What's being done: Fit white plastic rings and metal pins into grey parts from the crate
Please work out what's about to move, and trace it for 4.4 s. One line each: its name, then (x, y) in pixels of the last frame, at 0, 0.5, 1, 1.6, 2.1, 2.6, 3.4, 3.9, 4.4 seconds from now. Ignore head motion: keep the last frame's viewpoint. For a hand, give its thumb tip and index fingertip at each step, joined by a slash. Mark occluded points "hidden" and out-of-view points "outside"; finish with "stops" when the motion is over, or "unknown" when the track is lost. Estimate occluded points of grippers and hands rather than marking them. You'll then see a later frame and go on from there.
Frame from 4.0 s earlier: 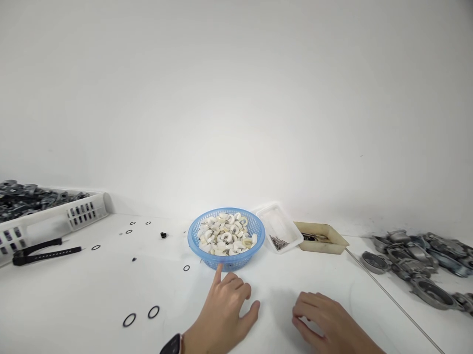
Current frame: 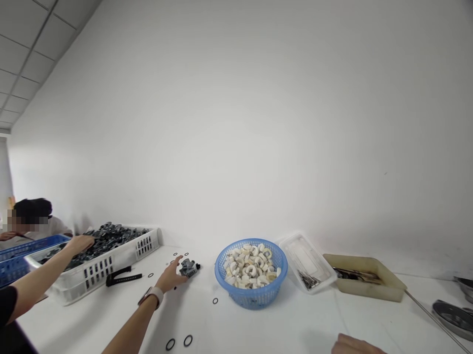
grey cast metal housing: (189, 267) (190, 267) (200, 289) (244, 325) outside outside outside outside outside
white plastic ring: hidden hidden hidden hidden hidden hidden hidden (255, 264) (280, 342)
left hand: (186, 269)/(184, 262) (191, 268)/(189, 258) (187, 298)/(213, 267) outside outside outside/(297, 338) outside outside/(293, 350) outside

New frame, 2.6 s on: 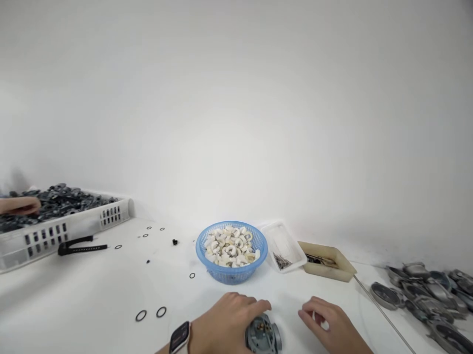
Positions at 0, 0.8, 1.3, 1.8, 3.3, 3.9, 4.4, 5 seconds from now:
white plastic ring: hidden hidden (236, 245) (258, 315) (265, 336) (257, 327) stops
thin metal pin: hidden hidden hidden hidden hidden (286, 295) (268, 312) (270, 311)
left hand: outside/(270, 309) outside/(269, 323) outside/(264, 319) outside/(256, 328) outside/(263, 326) (258, 342)/(267, 324) (260, 336)/(269, 321) (265, 338)/(268, 323)
right hand: (300, 307)/(304, 324) (228, 250)/(229, 245) (231, 250)/(234, 244) (271, 341)/(249, 303) (277, 255)/(278, 250) (290, 294)/(282, 289) (272, 313)/(269, 309) (271, 310)/(269, 307)

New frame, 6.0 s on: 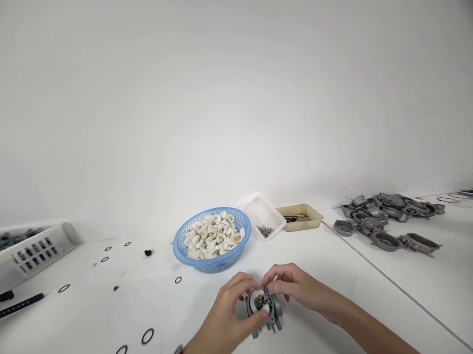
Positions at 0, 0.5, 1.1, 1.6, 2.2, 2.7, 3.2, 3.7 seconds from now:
left hand: (264, 312)/(265, 293) (264, 313)/(266, 296) (262, 322)/(264, 294) (264, 311)/(265, 298) stops
right hand: (269, 286)/(264, 289) (278, 298)/(267, 291) (278, 309)/(267, 294) stops

